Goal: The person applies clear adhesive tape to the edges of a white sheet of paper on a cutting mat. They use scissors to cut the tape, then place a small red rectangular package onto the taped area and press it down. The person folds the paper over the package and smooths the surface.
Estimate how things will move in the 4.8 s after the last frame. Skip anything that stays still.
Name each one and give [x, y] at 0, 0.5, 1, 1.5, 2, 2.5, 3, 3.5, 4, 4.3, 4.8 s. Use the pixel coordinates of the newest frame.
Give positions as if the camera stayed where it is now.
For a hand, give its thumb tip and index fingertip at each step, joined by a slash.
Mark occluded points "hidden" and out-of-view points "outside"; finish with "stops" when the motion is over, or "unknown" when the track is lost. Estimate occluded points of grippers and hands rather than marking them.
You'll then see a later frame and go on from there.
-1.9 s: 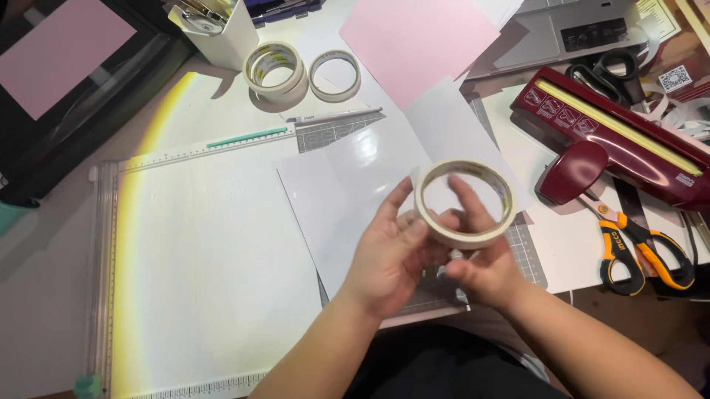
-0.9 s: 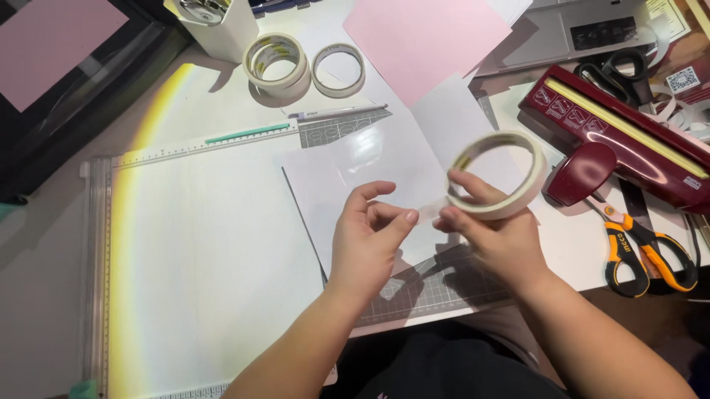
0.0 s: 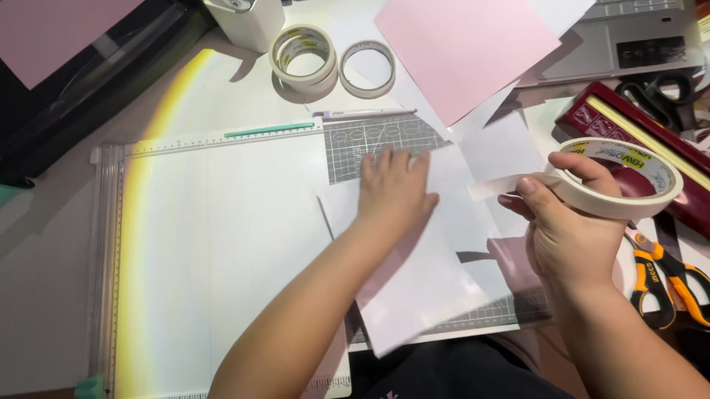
white tape roll: [614, 178] [491, 165] [473, 168] [470, 169] [543, 189] [599, 233] [597, 270] [635, 257] [549, 246] [539, 227] [549, 295]
white sheet with red printed side: [444, 233] [470, 251] [472, 247] [467, 243] [476, 254] [436, 210] [475, 219] [461, 233] [433, 225] [427, 218] [440, 215]
left hand: [436, 198]/[422, 153] [428, 239]/[413, 196] [403, 245]/[386, 209] [396, 243]/[373, 202] [394, 204]/[412, 173] [412, 302]/[388, 262] [473, 299]/[461, 252] [378, 196]/[374, 178] [390, 301]/[329, 261] [413, 305]/[425, 272] [426, 305]/[437, 285]
right hand: [526, 179]/[556, 157] [432, 171]/[453, 153] [414, 181]/[428, 164] [410, 182]/[425, 166] [488, 202]/[510, 182] [528, 256]/[542, 228] [528, 285]/[541, 262] [554, 272]/[573, 248] [485, 265]/[497, 244] [477, 244]/[493, 223] [480, 300]/[490, 283]

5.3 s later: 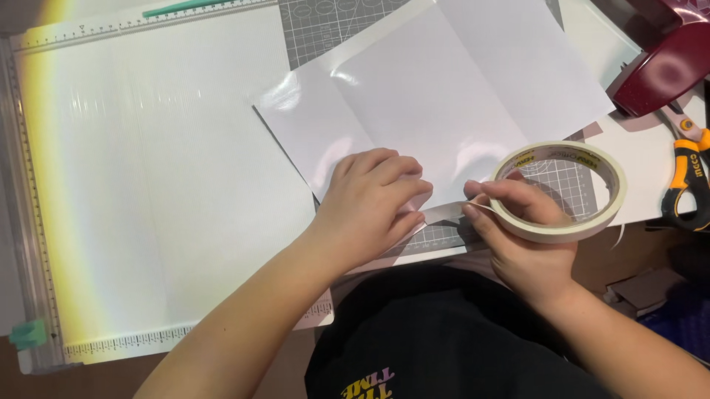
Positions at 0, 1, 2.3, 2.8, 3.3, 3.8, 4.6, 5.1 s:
white tape roll: [557, 192] [552, 190] [565, 152] [555, 158] [554, 159] [546, 159] [517, 169] [540, 166]
left hand: [421, 216]/[424, 195] [421, 216]/[422, 196] [434, 212]/[459, 197] [429, 216]/[452, 212] [430, 215]/[451, 211] [447, 223]/[472, 182] [461, 264]/[478, 217] [457, 245]/[451, 193]
right hand: [468, 209]/[481, 188] [464, 208]/[477, 186] [477, 187]/[487, 157] [474, 181]/[488, 154] [474, 179]/[488, 155] [476, 177]/[488, 153] [451, 198]/[454, 172] [478, 196]/[466, 174]

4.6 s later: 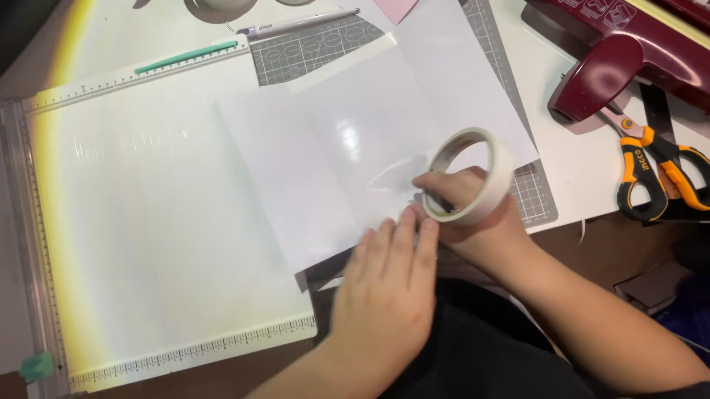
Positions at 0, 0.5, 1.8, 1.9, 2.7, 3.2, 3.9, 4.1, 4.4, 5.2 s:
white tape roll: [467, 176] [480, 171] [514, 144] [512, 145] [503, 147] [497, 150] [420, 175] [420, 175] [420, 175] [418, 168]
white sheet with red printed side: [375, 144] [384, 137] [378, 134] [378, 134] [378, 130] [380, 135] stops
orange and black scissors: [647, 150] [647, 150] [647, 150] [647, 150] [647, 150] [647, 150] [647, 150] [647, 150] [645, 151] [555, 299]
left hand: [419, 265]/[430, 222] [425, 250]/[413, 202] [430, 247]/[416, 200] [431, 247]/[415, 200] [431, 248]/[415, 200] [482, 240]/[447, 186] [402, 260]/[370, 230] [405, 249]/[383, 243] [421, 218]/[420, 201] [416, 201]/[432, 196]
right hand: [416, 207]/[418, 183] [436, 203]/[427, 184] [468, 183]/[470, 166] [468, 183]/[470, 167] [469, 184]/[470, 167] [469, 187]/[466, 167] [473, 201]/[471, 165] [648, 178]/[645, 153] [650, 187]/[654, 155] [601, 316]/[526, 290]

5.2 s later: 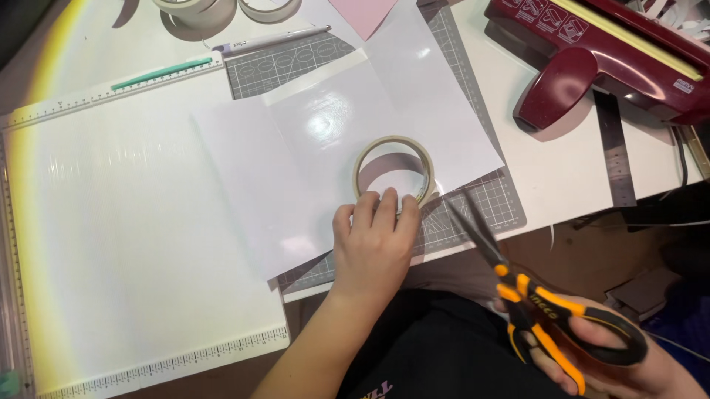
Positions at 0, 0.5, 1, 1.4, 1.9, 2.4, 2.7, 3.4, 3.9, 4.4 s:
white tape roll: [393, 175] [392, 173] [393, 174] [392, 175] [388, 174] [388, 171] [387, 174] [485, 138] [611, 13] [613, 12]
orange and black scissors: [530, 301] [499, 283] [495, 283] [495, 284] [509, 285] [591, 222] [587, 186] [630, 164] stops
left hand: [391, 207]/[406, 202] [391, 209]/[406, 200] [393, 210]/[407, 200] [396, 208]/[407, 200] [409, 200]/[412, 196] [417, 221]/[434, 175] [422, 229]/[439, 188] [484, 181]/[491, 178] [436, 246]/[392, 199] [419, 262]/[374, 212]
right hand: [574, 318]/[505, 294] [539, 290]/[468, 293] [541, 294]/[466, 297] [534, 298]/[467, 301] [549, 302]/[485, 299] [606, 261]/[608, 213] [602, 221]/[596, 179] [520, 183]/[497, 152] [566, 78]/[594, 32] [427, 219]/[420, 189]

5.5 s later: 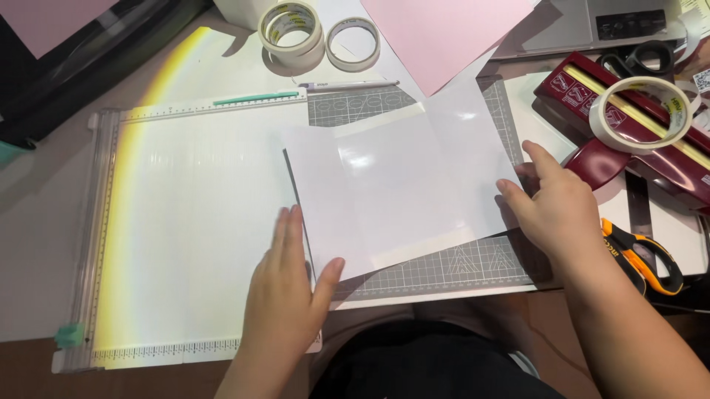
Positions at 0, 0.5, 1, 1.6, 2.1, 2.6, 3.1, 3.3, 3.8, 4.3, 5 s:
white sheet with red printed side: [402, 186] [412, 178] [432, 176] [416, 184] [409, 184] [414, 184] [390, 209] [393, 210] [376, 218] [374, 216] [369, 211]
left hand: [341, 263]/[299, 212] [410, 279]/[369, 197] [365, 170]/[367, 111] [419, 277]/[450, 239] [471, 287]/[438, 231] [360, 167]/[339, 125] [294, 222]/[292, 185] [333, 214]/[344, 191] [414, 169]/[416, 142] [407, 173]/[411, 143] [445, 230]/[446, 187]
right hand: [505, 185]/[525, 146] [503, 178]/[513, 141] [498, 180]/[499, 145] [412, 89]/[394, 93] [479, 171]/[503, 136] [465, 193]/[482, 164] [472, 164]/[475, 124] [478, 164]/[455, 145] [422, 193]/[420, 166] [435, 168]/[429, 147] [474, 290]/[462, 279]

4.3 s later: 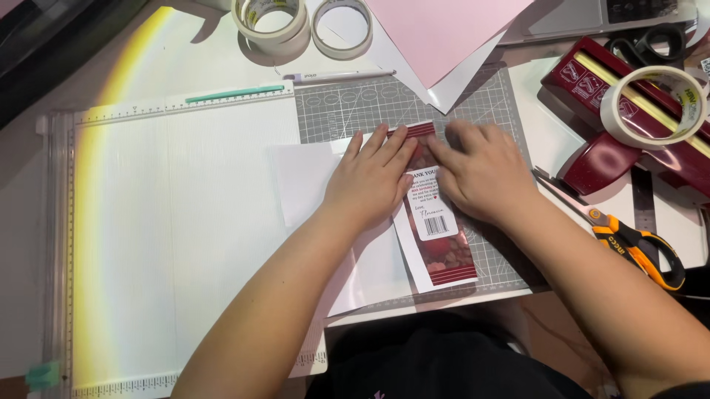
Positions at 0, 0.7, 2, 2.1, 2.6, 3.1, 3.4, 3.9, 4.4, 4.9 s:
white sheet with red printed side: [374, 217] [370, 215] [403, 168] [409, 171] stops
white tape roll: [270, 12] [270, 12] [270, 12] [270, 12] [270, 12] [270, 12] [270, 12] outside [462, 116] [517, 217]
left hand: [411, 174]/[414, 140] [453, 234]/[453, 187] [419, 314]/[415, 252] [421, 318]/[416, 250] [388, 344]/[376, 278] [364, 308]/[366, 266] [311, 58]/[307, 33] [280, 14]/[282, 9] [413, 136]/[406, 81] [461, 239]/[453, 197]
right hand: [441, 167]/[433, 144] [487, 299]/[473, 287] [438, 251]/[436, 202] [425, 266]/[419, 209] [421, 265]/[418, 206] [422, 264]/[414, 217] [377, 318]/[352, 279] [377, 341]/[352, 276] [410, 240]/[401, 207] [512, 286]/[465, 230]

